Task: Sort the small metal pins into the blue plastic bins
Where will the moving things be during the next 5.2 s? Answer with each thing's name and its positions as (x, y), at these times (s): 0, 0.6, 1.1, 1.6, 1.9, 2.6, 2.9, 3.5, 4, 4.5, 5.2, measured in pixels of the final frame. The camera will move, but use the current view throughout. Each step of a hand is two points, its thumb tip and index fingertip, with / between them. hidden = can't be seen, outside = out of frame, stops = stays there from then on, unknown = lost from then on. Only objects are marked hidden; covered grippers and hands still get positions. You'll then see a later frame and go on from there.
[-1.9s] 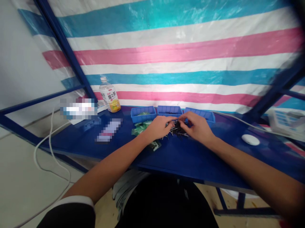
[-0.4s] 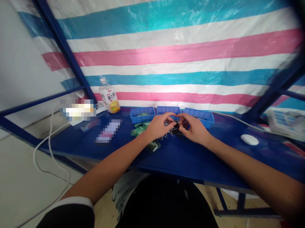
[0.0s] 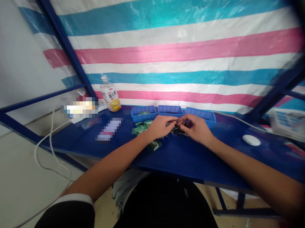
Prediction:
small metal pin: (178, 121) (175, 122) (176, 123) (188, 108) hidden hidden hidden hidden hidden hidden hidden
left hand: (176, 122)/(181, 121) (175, 125)/(173, 122) (175, 123)/(179, 116) (174, 127)/(175, 122) (173, 126)/(175, 123) (173, 127)/(175, 125) (173, 127)/(175, 124) (178, 126)/(180, 123) (177, 124)/(180, 124) (177, 124)/(181, 117) (174, 123)/(175, 123)
right hand: (179, 125)/(179, 123) (178, 123)/(177, 118) (177, 126)/(176, 127) (186, 112)/(185, 116) (183, 120)/(183, 122) (184, 128)/(179, 127) (183, 126)/(180, 127) (182, 123)/(182, 120) (179, 127)/(180, 123) (182, 123)/(182, 122) (179, 123)/(179, 121)

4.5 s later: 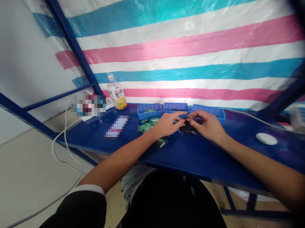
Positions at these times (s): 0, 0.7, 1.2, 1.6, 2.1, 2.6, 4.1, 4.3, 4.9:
small metal pin: (185, 118) (183, 119) (182, 122) (184, 119) (185, 118) (187, 112) hidden hidden hidden
left hand: (184, 121)/(188, 114) (181, 120)/(182, 120) (183, 126)/(183, 117) (183, 121)/(184, 110) (184, 119)/(182, 109) (176, 115)/(180, 112) (181, 118)/(186, 115) (181, 117)/(185, 116) (185, 123)/(191, 116)
right hand: (189, 120)/(189, 119) (186, 120)/(185, 118) (184, 124)/(183, 124) (185, 121)/(185, 121) (184, 121)/(184, 122) (186, 114)/(187, 117) (188, 119)/(187, 120) (187, 120)/(186, 121) (186, 118)/(189, 114)

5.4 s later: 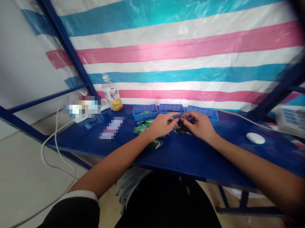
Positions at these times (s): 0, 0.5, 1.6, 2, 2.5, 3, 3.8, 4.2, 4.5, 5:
small metal pin: (180, 118) (178, 120) (178, 120) (181, 110) hidden hidden hidden hidden hidden hidden
left hand: (178, 120)/(182, 114) (177, 119)/(179, 117) (177, 119)/(178, 108) (175, 124)/(177, 120) (172, 123)/(176, 121) (174, 124)/(176, 121) (174, 124)/(177, 121) (175, 124)/(177, 120) (177, 122)/(180, 116) (175, 120)/(182, 117)
right hand: (183, 119)/(182, 118) (179, 123)/(178, 121) (179, 122)/(177, 124) (182, 113)/(181, 116) (185, 119)/(185, 120) (183, 127)/(177, 125) (184, 126)/(178, 126) (184, 125)/(178, 123) (182, 122)/(180, 121) (180, 123)/(178, 122)

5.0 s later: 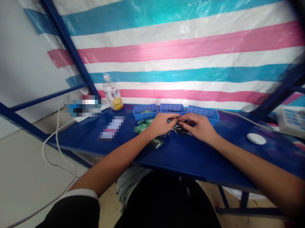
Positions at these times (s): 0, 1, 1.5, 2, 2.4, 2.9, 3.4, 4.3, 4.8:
small metal pin: (178, 120) (180, 119) (180, 119) (184, 110) hidden hidden hidden hidden hidden
small metal pin: hidden hidden hidden hidden hidden (173, 128) (179, 118) stops
left hand: (176, 120)/(183, 117) (177, 121)/(181, 112) (179, 120)/(181, 106) (175, 117)/(177, 116) (173, 117)/(164, 120) (174, 114)/(162, 119) (175, 119)/(177, 115) (179, 119)/(181, 115) (176, 117)/(181, 117)
right hand: (181, 123)/(179, 122) (182, 121)/(181, 121) (180, 123)/(179, 124) (184, 109)/(183, 117) (176, 130)/(171, 125) (175, 130)/(171, 130) (181, 119)/(183, 113) (182, 118)/(180, 115) (179, 123)/(179, 121)

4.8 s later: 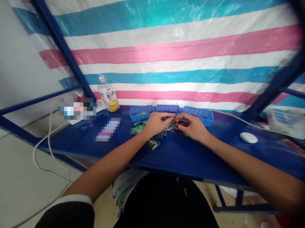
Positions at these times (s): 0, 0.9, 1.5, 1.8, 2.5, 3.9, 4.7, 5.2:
small metal pin: (174, 118) (175, 120) (184, 108) hidden hidden hidden hidden hidden
left hand: (172, 118)/(177, 118) (174, 122)/(173, 115) (172, 117)/(171, 111) (171, 116)/(171, 111) (172, 117)/(173, 112) (175, 121)/(177, 120) (174, 121)/(180, 119) (172, 122)/(173, 117)
right hand: (176, 124)/(175, 122) (177, 122)/(176, 124) (183, 111)/(183, 114) (180, 118)/(183, 122) (182, 127)/(178, 126) (178, 123)/(178, 123) (177, 122)/(178, 121) (176, 123)/(176, 119)

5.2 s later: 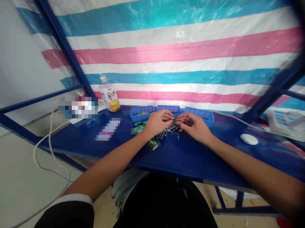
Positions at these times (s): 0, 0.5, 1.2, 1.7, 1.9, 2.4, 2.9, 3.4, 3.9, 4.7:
small metal pin: (174, 120) (175, 122) (179, 116) hidden hidden hidden hidden hidden hidden hidden
small metal pin: hidden hidden hidden (169, 128) (171, 126) (176, 119) (177, 117) (178, 119) (175, 116) (174, 120)
left hand: (172, 122)/(173, 118) (174, 122)/(177, 112) (168, 116)/(171, 106) (170, 116)/(171, 107) (170, 117)/(172, 108) (173, 120)/(175, 114) (175, 122)/(177, 112) (176, 122)/(179, 117) (173, 116)/(174, 115) (175, 120)/(169, 116)
right hand: (177, 123)/(177, 120) (178, 124)/(178, 125) (178, 118)/(179, 119) (171, 131)/(168, 131) (174, 127)/(171, 129) (180, 118)/(183, 115) (178, 121)/(178, 113) (182, 120)/(180, 117) (176, 124)/(176, 119) (178, 123)/(175, 122)

